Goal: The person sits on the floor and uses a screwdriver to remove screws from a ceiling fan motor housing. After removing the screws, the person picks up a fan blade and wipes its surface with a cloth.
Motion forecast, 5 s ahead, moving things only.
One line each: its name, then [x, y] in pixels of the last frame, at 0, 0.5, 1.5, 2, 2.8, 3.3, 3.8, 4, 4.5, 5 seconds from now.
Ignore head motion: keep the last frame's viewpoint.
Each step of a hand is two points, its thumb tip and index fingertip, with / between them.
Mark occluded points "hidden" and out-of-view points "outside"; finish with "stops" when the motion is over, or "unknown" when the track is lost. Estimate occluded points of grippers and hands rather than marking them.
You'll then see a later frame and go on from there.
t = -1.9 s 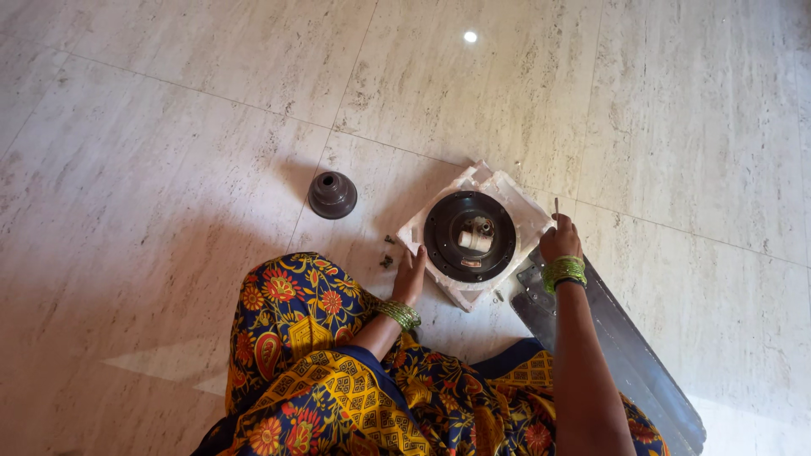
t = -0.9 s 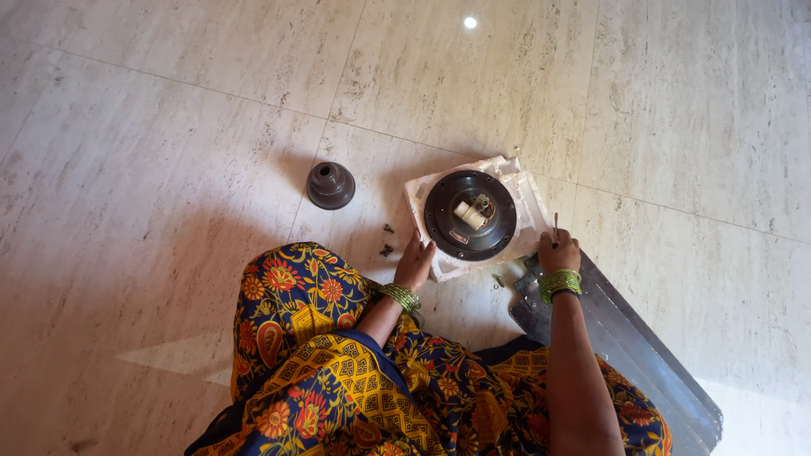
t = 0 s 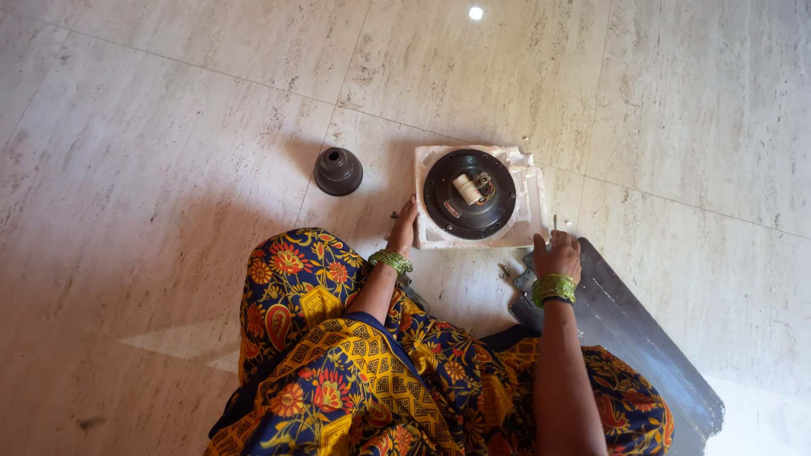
dark round fan motor housing: [469, 194] [473, 196] [468, 194] [478, 186] [482, 176] [484, 177] [501, 181] stops
white foam packing tray: [479, 199] [483, 201] [478, 199] [486, 193] [491, 184] [494, 185] [514, 191] stops
screwdriver: [555, 232] [507, 269] [528, 248] [538, 237] [534, 247] [533, 258] [604, 248] hidden hidden hidden
stack of dark fan blades: [621, 336] [621, 336] [621, 336] [621, 336] [621, 336] [621, 336] [640, 344] [633, 335] [641, 335] [626, 318]
left hand: [412, 201]/[417, 194] [402, 202]/[404, 196] [430, 242]/[414, 222] [430, 223]/[421, 198] [422, 204]/[414, 181] [431, 204]/[414, 181] [435, 202]/[418, 177] [462, 228]/[452, 203] [523, 334]/[549, 330] [529, 305]/[549, 286]
right hand: [538, 236]/[555, 234] [503, 281]/[506, 270] [519, 252]/[530, 234] [521, 252]/[537, 234] [516, 257]/[541, 243] [512, 275]/[543, 264] [587, 262]/[604, 257] [618, 293]/[644, 277] [652, 395]/[663, 349] [612, 360]/[657, 321]

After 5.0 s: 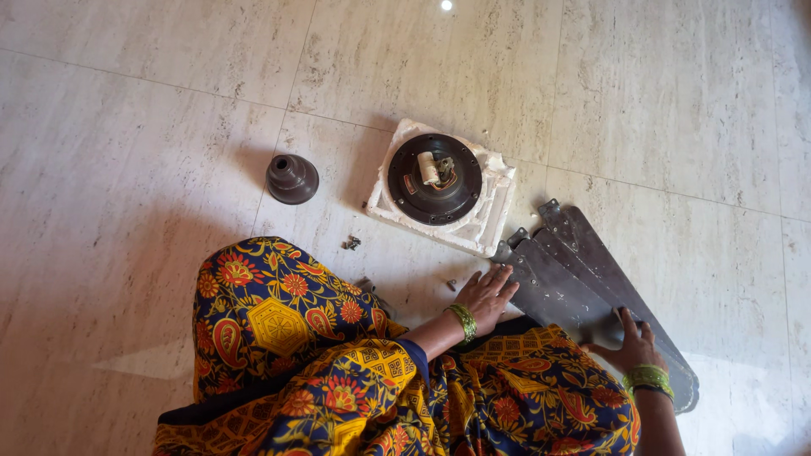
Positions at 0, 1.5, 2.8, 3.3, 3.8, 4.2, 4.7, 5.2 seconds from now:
screwdriver: hidden hidden hidden hidden [500, 235] [490, 234] [486, 237] [481, 231]
left hand: [497, 302]/[516, 281] [362, 231]/[362, 222] [375, 251]/[364, 229] [381, 251]/[372, 227] [382, 251]/[375, 224] [383, 252]/[377, 219] [388, 251]/[380, 204] [391, 249]/[378, 205]
right hand: [583, 349]/[624, 306] [471, 250]/[479, 232] [510, 286]/[558, 248] [516, 255]/[560, 233] [500, 239]/[503, 229] [488, 236]/[491, 233] [485, 238]/[486, 236] [486, 227]/[499, 244]

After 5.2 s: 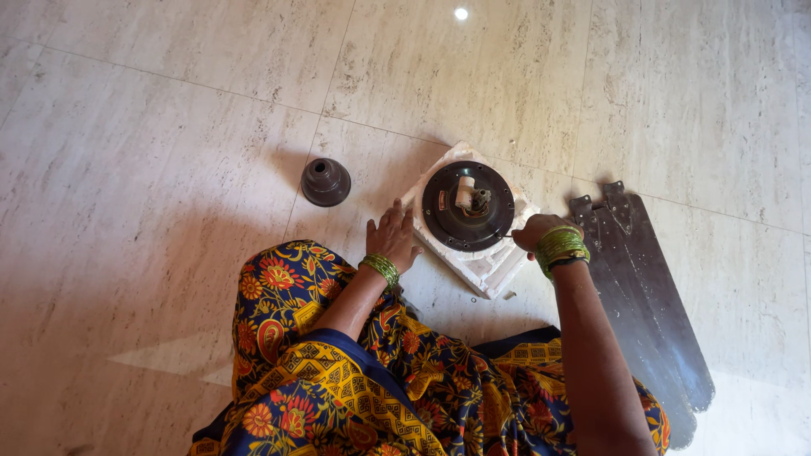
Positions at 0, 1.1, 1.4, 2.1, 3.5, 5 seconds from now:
screwdriver: [512, 236] hidden hidden [513, 230] [526, 247] [490, 294]
left hand: [419, 250]/[408, 206] [472, 233]/[474, 224] [509, 246]/[505, 249] [466, 236]/[466, 223] [410, 212]/[393, 190] [409, 247]/[406, 213]
right hand: [518, 233]/[530, 250] [520, 231]/[526, 229] [510, 216]/[526, 212] [566, 203]/[536, 215] [523, 242]/[527, 246] [497, 309]/[478, 296]

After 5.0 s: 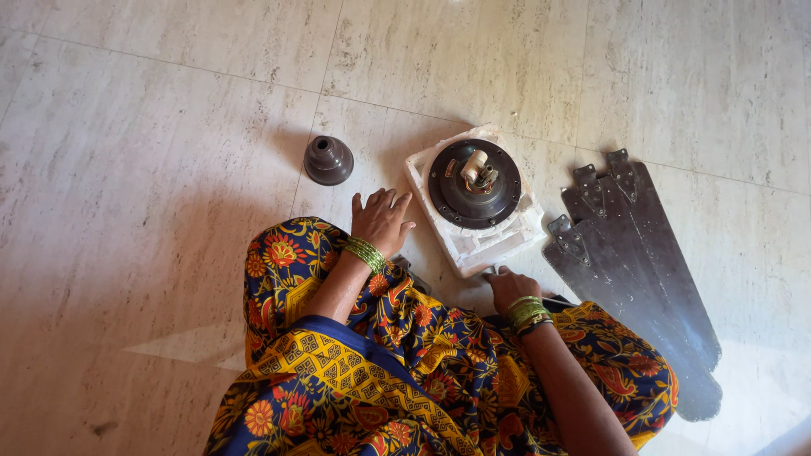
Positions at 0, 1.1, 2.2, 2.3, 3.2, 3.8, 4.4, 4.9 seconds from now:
screwdriver: [494, 271] [513, 213] [506, 215] [506, 216] [495, 211] [515, 214] [507, 215] [500, 214]
left hand: [411, 225]/[407, 191] [413, 227]/[410, 195] [414, 228]/[411, 196] [414, 228]/[411, 196] [419, 225]/[411, 191] [425, 238]/[415, 195] stops
right hand: [501, 285]/[482, 274] [550, 189]/[530, 195] [531, 193]/[521, 210] [530, 193]/[519, 210] [539, 181]/[520, 212] [577, 194]/[545, 218] [567, 192]/[535, 216] [551, 189]/[524, 212]

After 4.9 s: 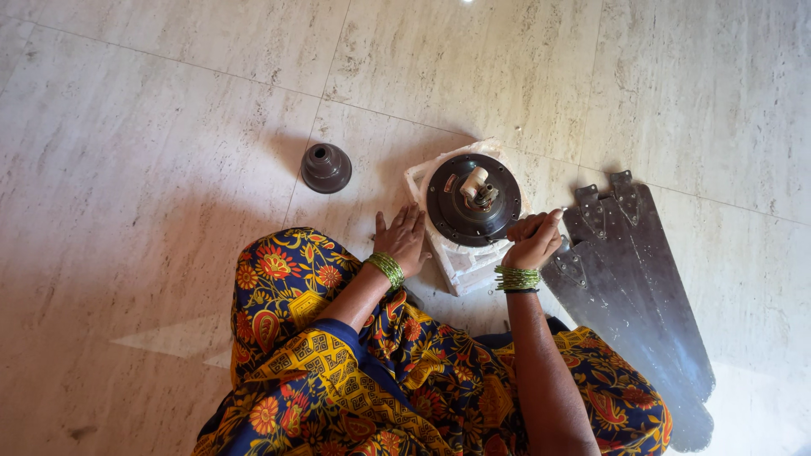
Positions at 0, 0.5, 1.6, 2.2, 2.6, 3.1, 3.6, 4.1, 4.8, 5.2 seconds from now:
dark round fan motor housing: [473, 200] [473, 200] [473, 200] [473, 200] [473, 200] [471, 204] [493, 195] [490, 198] [480, 201] [478, 205]
screwdriver: [508, 237] [518, 235] [504, 285] [486, 279] [487, 278] [489, 277] [491, 275] [487, 281] [470, 283] [520, 267]
left hand: [427, 255]/[420, 210] [427, 256]/[421, 211] [434, 241]/[432, 219] [458, 269]/[460, 272] [421, 217]/[423, 222] [408, 223]/[411, 225] [432, 220]/[443, 225] [438, 212]/[447, 212] [426, 219]/[436, 215] [422, 224]/[432, 221]
right hand: [562, 215]/[533, 237] [553, 197]/[539, 230] [495, 291]/[507, 289] [465, 271]/[467, 268] [435, 283]/[452, 260] [437, 278]/[451, 275] [464, 270]/[478, 260] [463, 273]/[475, 263] [449, 281]/[462, 261] [508, 253]/[507, 250]

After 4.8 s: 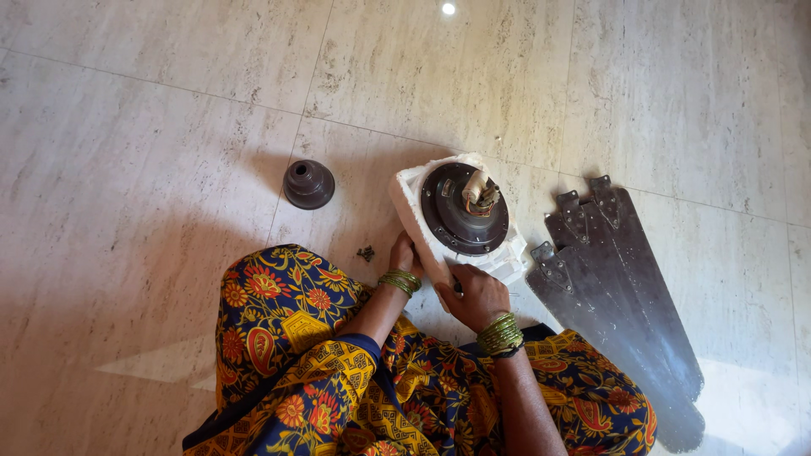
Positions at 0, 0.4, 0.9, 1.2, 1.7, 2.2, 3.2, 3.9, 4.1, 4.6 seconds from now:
dark round fan motor housing: [465, 208] [462, 211] [461, 213] [462, 213] [463, 217] [462, 215] [464, 217] [476, 233] [473, 235] [470, 222]
white foam packing tray: [460, 227] [458, 231] [457, 233] [460, 235] [461, 238] [460, 236] [456, 239] [471, 251] [474, 248] [476, 233]
screwdriver: [459, 288] [506, 270] [499, 270] [506, 277] [517, 287] [527, 296] hidden [556, 315] [555, 311] [552, 294]
left hand: [413, 227]/[422, 223] [408, 232]/[418, 228] [407, 231]/[416, 228] [405, 231]/[414, 227] [406, 234]/[415, 229] [407, 234]/[414, 226] [411, 235]/[423, 226] [437, 261]/[443, 254] [436, 271]/[445, 269] [406, 247]/[407, 249]
right hand: [438, 286]/[450, 266] [493, 257]/[493, 254] [489, 261]/[491, 254] [529, 310]/[533, 306] [507, 325]/[519, 314] [509, 277]/[506, 275] [432, 294]/[452, 285] [479, 316]/[497, 300] [479, 313]/[493, 298] [487, 292]/[494, 280]

